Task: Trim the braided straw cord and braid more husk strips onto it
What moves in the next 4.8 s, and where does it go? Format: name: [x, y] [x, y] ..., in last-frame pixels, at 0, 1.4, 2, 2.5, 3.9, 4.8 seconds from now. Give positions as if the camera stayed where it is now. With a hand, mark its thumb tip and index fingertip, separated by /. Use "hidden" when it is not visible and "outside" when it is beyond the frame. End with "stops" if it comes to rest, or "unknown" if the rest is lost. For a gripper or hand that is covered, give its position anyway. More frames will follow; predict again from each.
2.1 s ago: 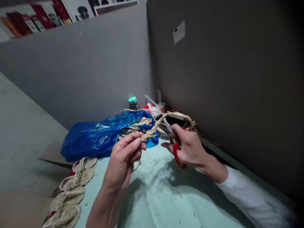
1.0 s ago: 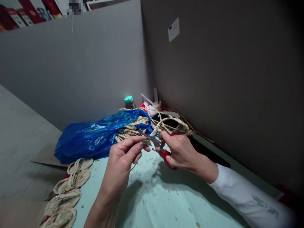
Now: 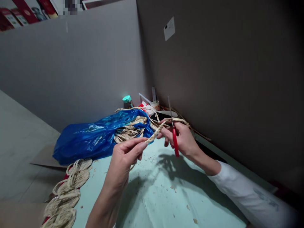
red-handled scissors: [174, 132] [181, 124] [180, 126] [174, 128] [161, 146] [163, 148]
braided straw cord: [153, 136] [159, 142] [156, 140] [146, 135] [144, 138] [146, 140]
left hand: [146, 142]/[148, 142] [155, 151]/[157, 152] [148, 146]/[150, 157] [141, 144]/[143, 144] [139, 149]/[144, 146] [139, 149]/[143, 145]
right hand: [160, 130]/[160, 126] [167, 126]/[168, 133] [165, 128]/[168, 130] [160, 130]/[164, 130] [162, 150]/[161, 145] [159, 149]/[161, 141]

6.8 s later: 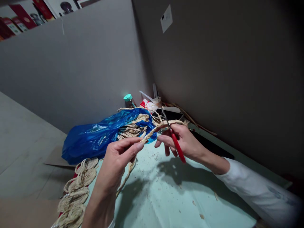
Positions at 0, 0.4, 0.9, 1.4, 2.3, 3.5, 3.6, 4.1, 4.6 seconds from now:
red-handled scissors: [173, 135] [179, 122] [176, 128] [163, 143] [189, 119] [182, 122] [180, 123] [177, 126] [176, 126]
braided straw cord: [150, 134] [157, 137] [153, 133] [149, 130] [165, 133] [155, 136] [154, 137] [153, 142] [154, 143]
left hand: [143, 144]/[145, 143] [152, 147]/[154, 150] [148, 143]/[150, 146] [144, 143]/[147, 144] [150, 147]/[158, 137] [144, 145]/[146, 145] [145, 144]/[147, 148] [144, 148]/[147, 150] [151, 149]/[151, 152]
right hand: [157, 137]/[157, 133] [164, 125]/[166, 128] [160, 130]/[164, 131] [163, 148]/[163, 143] [175, 115]/[179, 125] [165, 125]/[167, 125] [165, 126]/[167, 126] [161, 127]/[165, 129] unknown

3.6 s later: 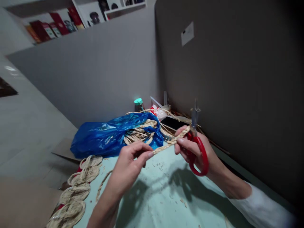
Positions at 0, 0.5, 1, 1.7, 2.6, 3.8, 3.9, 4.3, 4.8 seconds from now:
red-handled scissors: [194, 136] [189, 138] [188, 138] [186, 139] [177, 151] [170, 152] [171, 152] [169, 152] [174, 150]
braided straw cord: [164, 146] [162, 151] [163, 151] [165, 148] [157, 141] [159, 140] [159, 140] [161, 138] [162, 142]
left hand: [155, 152]/[156, 156] [153, 156]/[155, 158] [160, 158]/[159, 160] [164, 155]/[164, 155] [155, 146]/[157, 144] [157, 148]/[161, 153] [157, 149]/[161, 154] [158, 149]/[162, 149] [159, 148]/[161, 145]
right hand: [178, 137]/[178, 137] [171, 137]/[175, 139] unknown

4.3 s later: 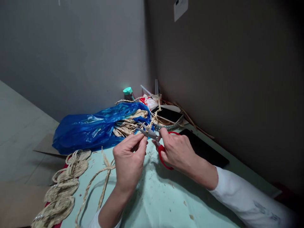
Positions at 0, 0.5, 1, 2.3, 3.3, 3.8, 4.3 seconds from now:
red-handled scissors: [158, 141] [163, 138] [177, 125] [164, 159] [160, 155] stops
braided straw cord: [149, 127] [151, 131] [154, 130] [141, 152] [145, 159] stops
left hand: [146, 138]/[150, 138] [147, 137]/[150, 134] [149, 137]/[148, 135] [134, 147]/[135, 145] [140, 152]/[141, 150] [138, 146]/[140, 147] [140, 146]/[142, 148]
right hand: [166, 146]/[162, 139] [157, 135]/[160, 138] [163, 123]/[163, 125] [150, 177]/[157, 155] [154, 173]/[162, 155] [159, 158]/[164, 156] [155, 162]/[159, 157]

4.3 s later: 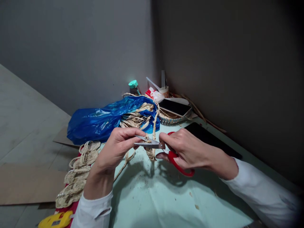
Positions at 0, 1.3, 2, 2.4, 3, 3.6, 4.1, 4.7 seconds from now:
red-handled scissors: [164, 147] [172, 137] [179, 128] [192, 115] [190, 111] [166, 134] [167, 134] [167, 129]
braided straw cord: [150, 150] [148, 143] [151, 136] [160, 129] [158, 124] [154, 118] [156, 120] [151, 128]
left hand: [145, 138]/[147, 140] [145, 138]/[146, 138] [143, 132]/[142, 125] [153, 134]/[155, 138] [153, 134]/[152, 135] [153, 131]/[150, 126] [155, 133]/[153, 131] [153, 133]/[154, 128]
right hand: [160, 154]/[165, 149] [156, 139]/[159, 138] [164, 140]/[165, 127] [170, 120]/[177, 112] [172, 115]/[177, 108] [169, 135]/[166, 124] [173, 133]/[168, 122] [172, 133]/[169, 131]

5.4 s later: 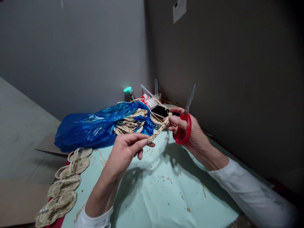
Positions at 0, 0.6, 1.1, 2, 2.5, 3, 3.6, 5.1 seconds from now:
red-handled scissors: [186, 115] [177, 120] [161, 139] [174, 123] [190, 114] [192, 112] [191, 112] [168, 125]
braided straw cord: [157, 132] [154, 131] [145, 129] [152, 131] [156, 125] [168, 137] [169, 135] [148, 123]
left hand: [150, 139]/[152, 140] [149, 138]/[148, 137] [142, 135]/[142, 134] [145, 137]/[146, 137] [145, 135]/[147, 135] [158, 144]/[159, 159] [162, 144]/[166, 151] [143, 131]/[144, 130]
right hand: [170, 116]/[171, 111] [163, 121]/[165, 119] [156, 143]/[158, 125] [164, 120]/[164, 122] [173, 115]/[176, 109] [175, 113]/[180, 109] [173, 114]/[179, 112] [158, 132]/[164, 124]

